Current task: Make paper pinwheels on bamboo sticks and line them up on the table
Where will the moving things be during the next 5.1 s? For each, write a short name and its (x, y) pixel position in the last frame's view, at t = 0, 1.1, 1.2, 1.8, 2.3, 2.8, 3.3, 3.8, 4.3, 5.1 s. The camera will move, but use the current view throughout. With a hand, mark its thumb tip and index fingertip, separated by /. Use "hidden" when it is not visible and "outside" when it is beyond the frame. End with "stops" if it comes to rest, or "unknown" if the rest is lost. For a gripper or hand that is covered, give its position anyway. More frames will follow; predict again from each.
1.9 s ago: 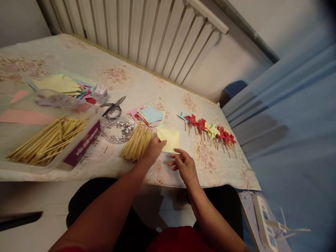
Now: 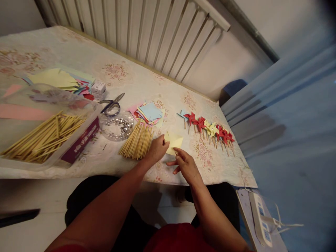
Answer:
left hand: (167, 143)/(168, 144) (166, 141)/(165, 143) (166, 142)/(165, 143) (169, 143)/(169, 142) (171, 143)/(172, 139) (172, 144)/(172, 141) stops
right hand: (175, 156)/(172, 147) (172, 157)/(173, 145) (173, 156)/(173, 147) (173, 152)/(173, 148) (175, 151)/(173, 149) (174, 147)/(174, 149) (174, 146)/(174, 148) (174, 147)/(175, 149) (173, 147)/(174, 150) (187, 140)/(186, 142)

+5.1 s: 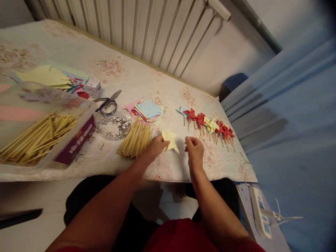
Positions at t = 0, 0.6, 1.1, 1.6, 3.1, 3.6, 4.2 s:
yellow pinwheel paper: (170, 139) (174, 147) (175, 147) (173, 142) (172, 141) stops
left hand: (172, 143)/(174, 140) (172, 151)/(175, 146) (173, 142)/(173, 146) stops
right hand: (186, 137)/(186, 140) (174, 149)/(175, 148) (176, 147)/(174, 145) (172, 142)/(172, 139) (176, 151)/(172, 149) (175, 146)/(173, 150) (173, 146)/(173, 147)

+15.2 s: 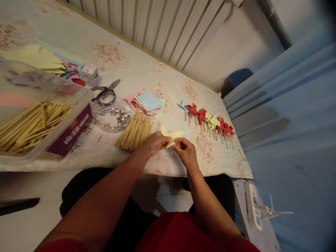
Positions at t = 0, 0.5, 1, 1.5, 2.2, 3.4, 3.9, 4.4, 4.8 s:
right hand: (173, 145)/(174, 143) (172, 147)/(174, 145) (172, 146)/(172, 144) (173, 147)/(174, 148) (172, 148)/(173, 148) (173, 149)/(174, 149) (172, 148)/(172, 148) (172, 149)/(173, 149) (181, 143)/(181, 144)

